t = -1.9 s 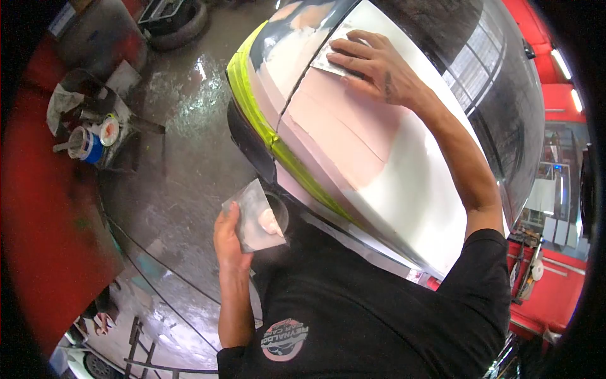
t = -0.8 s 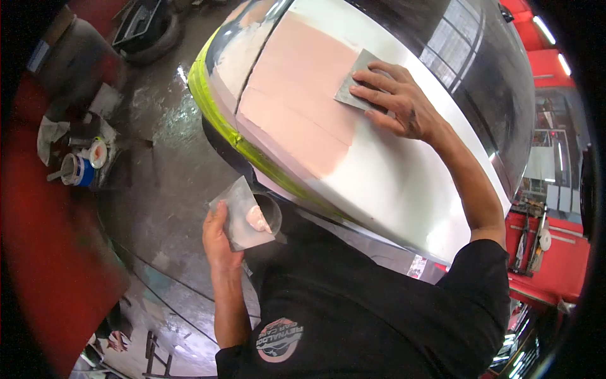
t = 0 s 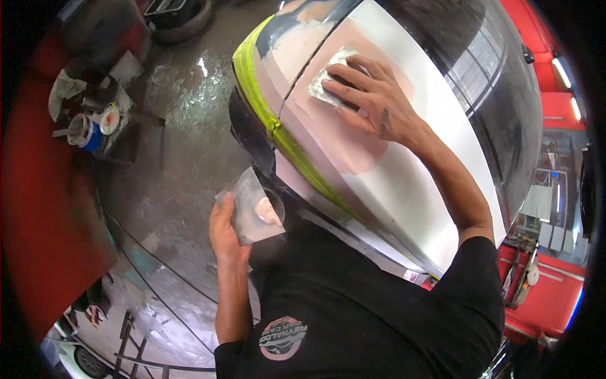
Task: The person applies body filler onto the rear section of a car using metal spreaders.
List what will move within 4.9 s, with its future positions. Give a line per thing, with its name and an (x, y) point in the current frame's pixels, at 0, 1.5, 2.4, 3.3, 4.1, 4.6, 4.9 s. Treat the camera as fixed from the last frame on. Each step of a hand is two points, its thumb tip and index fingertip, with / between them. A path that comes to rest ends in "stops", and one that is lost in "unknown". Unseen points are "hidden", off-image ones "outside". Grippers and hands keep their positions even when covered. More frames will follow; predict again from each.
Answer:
metal spreader with blob of pink filler: (252, 208) (255, 210) (257, 171) (241, 195) (256, 200) (276, 189) (313, 171)
plain gray metal spreader: (335, 79) (373, 113) (305, 185) (312, 85) (367, 143) (418, 184) (376, 200)
left hand: (226, 195)/(237, 185) (230, 196)/(241, 189) (226, 166)/(244, 151) (206, 190)/(219, 176) (220, 192)/(233, 180) (241, 179)/(255, 165) (281, 159)/(301, 139)
right hand: (348, 108)/(330, 85) (381, 145)/(369, 119) (330, 229)/(295, 193) (331, 109)/(309, 90) (374, 173)/(359, 152) (418, 218)/(404, 190) (386, 238)/(368, 202)

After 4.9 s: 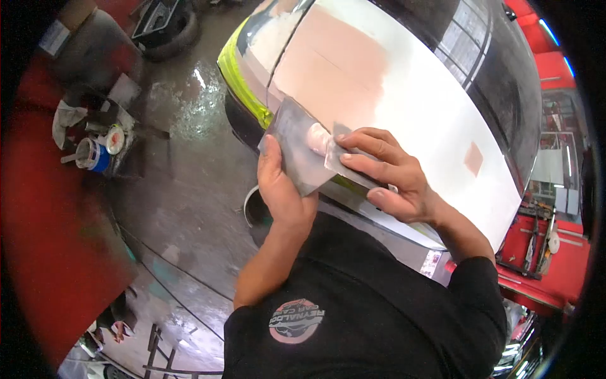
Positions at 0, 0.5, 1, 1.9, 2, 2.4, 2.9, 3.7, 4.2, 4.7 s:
metal spreader with blob of pink filler: (298, 146) (258, 158) (246, 173) (266, 167) (267, 168) (271, 160) (302, 143) (273, 170) (286, 167) (325, 143)
plain gray metal spreader: (356, 157) (329, 37) (305, 32) (372, 75) (382, 82) (425, 106) (379, 120) (327, 16) (403, 73) (424, 156)
left hand: (265, 138)/(283, 119) (218, 155)/(231, 141) (213, 171)/(225, 161) (231, 162)/(243, 153) (234, 161)/(245, 153) (236, 152)/(249, 140) (254, 134)/(276, 111) (236, 166)/(249, 153) (248, 160)/(262, 147) (288, 127)/(307, 112)
right hand: (374, 196)/(348, 160) (340, 64)/(319, 44) (318, 52)/(302, 38) (384, 104)/(369, 83) (394, 111)/(378, 91) (432, 132)/(418, 112) (389, 152)/(372, 125) (338, 28)/(327, 14) (409, 98)/(399, 78) (430, 179)/(427, 143)

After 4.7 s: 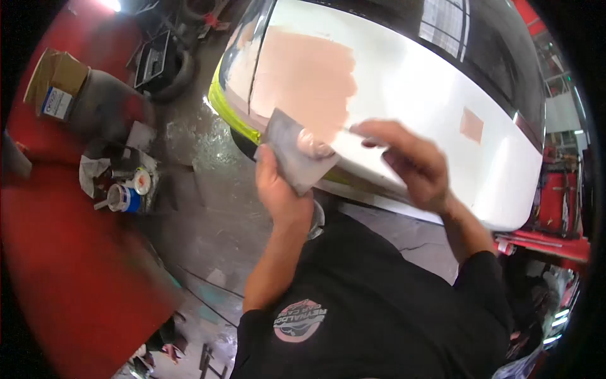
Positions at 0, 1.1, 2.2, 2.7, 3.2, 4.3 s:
metal spreader with blob of pink filler: (297, 152) (227, 220) (257, 228) (182, 167) (170, 163) (181, 158)
plain gray metal spreader: (371, 140) (340, 92) (294, 231) (225, 207) (215, 202) (239, 142)
left hand: (260, 147)/(277, 129) (200, 208)/(213, 200) (224, 216)/(237, 208) (158, 154)/(174, 153) (159, 148)/(170, 143) (178, 139)/(184, 142)
right hand: (388, 160)/(367, 128) (358, 102)/(348, 87) (314, 247)/(291, 233) (236, 229)/(219, 210) (219, 219)/(211, 201) (221, 153)/(229, 134)

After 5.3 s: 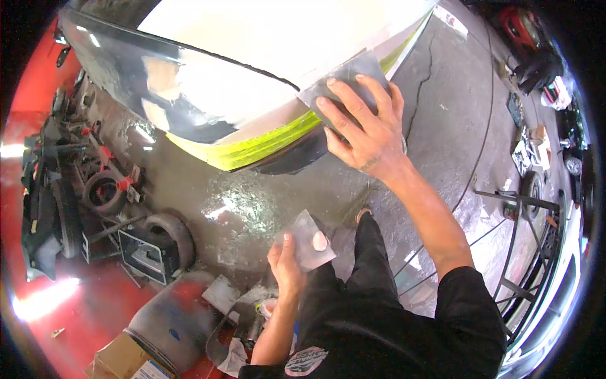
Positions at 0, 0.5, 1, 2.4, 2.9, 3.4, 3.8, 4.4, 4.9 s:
metal spreader with blob of pink filler: (308, 242) (306, 242) (307, 239) (306, 243) (307, 239) (310, 236) (314, 235) (326, 232) (341, 221)
plain gray metal spreader: (345, 91) (334, 83) (358, 84) (335, 79) (359, 88) (366, 83) (370, 60) (407, 50) (413, 57)
left hand: (286, 235)/(293, 231) (283, 235)/(290, 234) (286, 232)/(292, 230) (286, 236)/(291, 235) (286, 231)/(292, 229) (290, 229)/(295, 227) (292, 228)/(297, 226) (304, 222)/(309, 218) (321, 211)/(325, 211)
right hand: (337, 129)/(327, 102) (327, 120)/(319, 96) (352, 123)/(342, 96) (326, 117)/(318, 94) (352, 126)/(344, 100) (359, 121)/(354, 96) (362, 101)/(358, 75) (398, 82)/(398, 57) (406, 87)/(405, 64)

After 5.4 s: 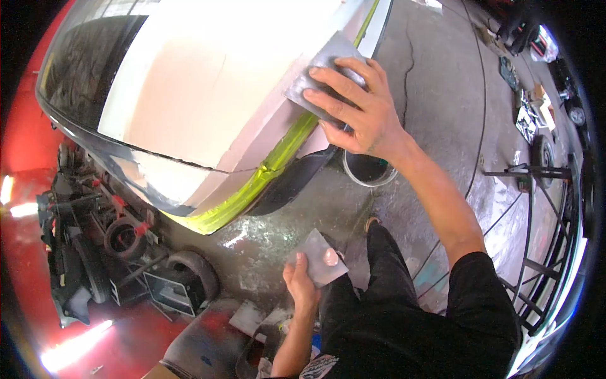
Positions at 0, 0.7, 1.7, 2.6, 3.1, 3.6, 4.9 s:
metal spreader with blob of pink filler: (319, 259) (324, 258) (324, 257) (324, 259) (318, 264) (310, 268) (270, 265)
plain gray metal spreader: (329, 79) (327, 75) (334, 92) (309, 85) (282, 133) (274, 151) (291, 306)
left hand: (298, 253)/(306, 250) (302, 252)/(309, 249) (304, 251)/(310, 247) (305, 254)/(312, 250) (299, 261)/(306, 257) (290, 263)/(298, 257) (242, 263)/(256, 247)
right hand: (329, 119)/(314, 97) (325, 115)/(312, 95) (335, 132)/(322, 110) (314, 129)/(297, 108) (288, 175)/(270, 157) (277, 185)/(259, 170) (314, 315)/(278, 312)

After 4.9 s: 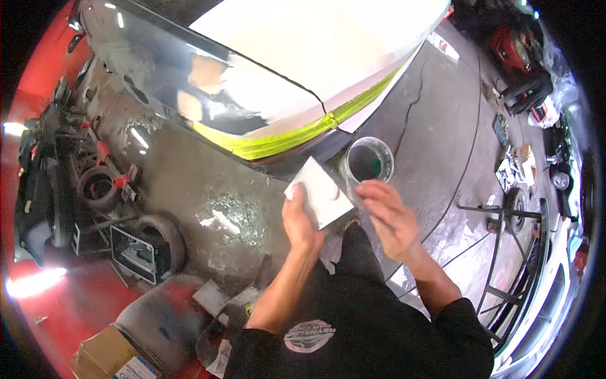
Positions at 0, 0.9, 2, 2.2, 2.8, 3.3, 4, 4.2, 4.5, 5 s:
metal spreader with blob of pink filler: (319, 193) (265, 252) (258, 251) (257, 252) (257, 254) (257, 258) (262, 260) (266, 257) (289, 222) (273, 234)
plain gray metal spreader: (365, 205) (234, 34) (244, 41) (249, 45) (262, 44) (275, 56) (315, 74) (329, 88) (328, 214) (329, 102)
left hand: (296, 184)/(306, 177) (244, 246)/(253, 237) (237, 246)/(246, 236) (236, 248)/(245, 237) (237, 250)/(245, 240) (236, 254)/(245, 244) (241, 257)/(250, 246) (242, 253)/(251, 241) (261, 216)/(274, 202) (243, 226)/(257, 211)
right hand: (375, 221)/(360, 202) (229, 29)/(219, 17) (237, 34)/(230, 23) (239, 38)/(231, 30) (256, 37)/(241, 28) (269, 46)/(252, 36) (309, 64)/(294, 48) (337, 80)/(325, 51) (360, 228)/(349, 213) (340, 104)/(329, 81)

